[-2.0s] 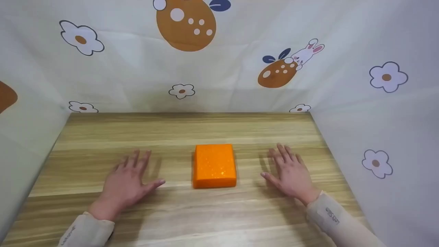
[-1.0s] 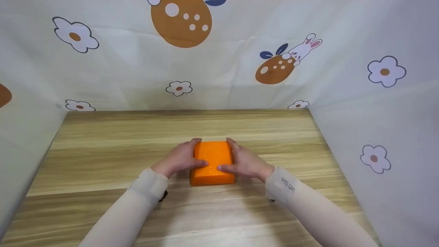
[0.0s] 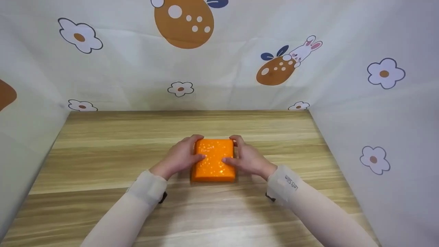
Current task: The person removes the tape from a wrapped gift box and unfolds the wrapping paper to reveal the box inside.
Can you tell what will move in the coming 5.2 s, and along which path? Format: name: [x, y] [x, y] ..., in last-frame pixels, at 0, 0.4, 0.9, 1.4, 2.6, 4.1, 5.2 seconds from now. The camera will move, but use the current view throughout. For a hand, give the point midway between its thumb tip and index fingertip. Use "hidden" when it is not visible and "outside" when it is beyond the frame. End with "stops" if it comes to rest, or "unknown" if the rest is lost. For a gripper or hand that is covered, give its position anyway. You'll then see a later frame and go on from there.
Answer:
left hand: [201, 148] [201, 147] [201, 141] [196, 139] [198, 153] [201, 168] [204, 170]
right hand: [224, 150] [224, 149] [226, 147] [230, 146] [228, 151] [224, 167] [221, 166]

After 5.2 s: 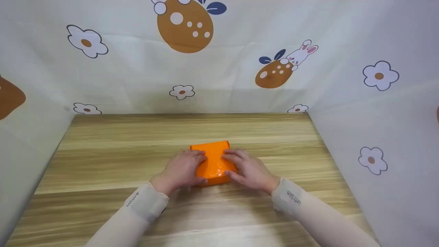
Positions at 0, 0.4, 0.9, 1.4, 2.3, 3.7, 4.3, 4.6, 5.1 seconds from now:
right hand: [221, 166] [216, 170] [217, 171] [215, 166] [218, 171] [227, 180] [226, 166] stops

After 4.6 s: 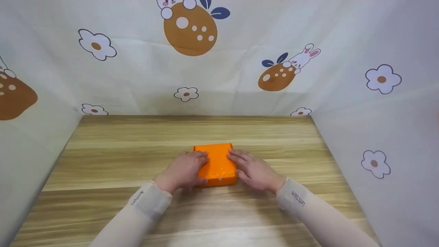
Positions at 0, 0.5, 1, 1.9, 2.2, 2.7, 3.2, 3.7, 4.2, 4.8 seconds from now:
left hand: [205, 171] [210, 168] [216, 174] [212, 172] [208, 172] stops
right hand: [229, 165] [228, 165] [224, 169] [227, 173] [227, 172] [225, 174] [217, 167] [216, 169] [214, 168] [219, 172]

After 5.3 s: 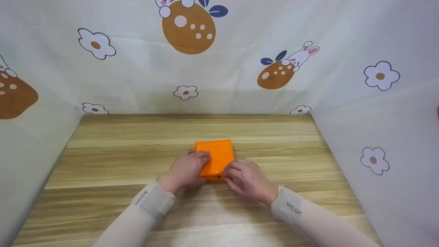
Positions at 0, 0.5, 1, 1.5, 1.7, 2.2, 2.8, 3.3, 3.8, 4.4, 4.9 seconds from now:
right hand: [221, 180] [222, 184] [221, 182] [228, 171] [226, 172] [221, 174] [225, 169] [223, 172] [221, 175] [224, 171] [226, 169]

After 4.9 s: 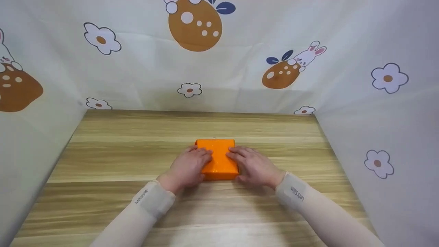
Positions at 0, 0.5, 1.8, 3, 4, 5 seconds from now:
right hand: [228, 168] [223, 169] [217, 171] [214, 172] [219, 182] [236, 168]

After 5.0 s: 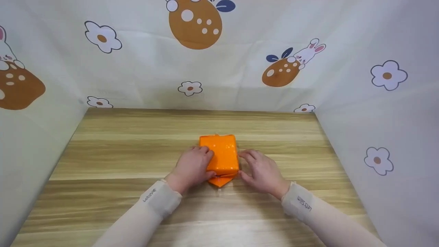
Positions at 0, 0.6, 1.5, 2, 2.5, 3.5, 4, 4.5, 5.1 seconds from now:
orange wrapping paper: [220, 158] [219, 160] [218, 157] [211, 158] [200, 159] [192, 162] [195, 162] [210, 162] [216, 163]
left hand: [211, 167] [207, 166] [209, 158] [197, 156] [162, 158] [158, 177] stops
right hand: [237, 165] [232, 167] [232, 167] [232, 167] [222, 167] [215, 168] [229, 163] [265, 160] [265, 171]

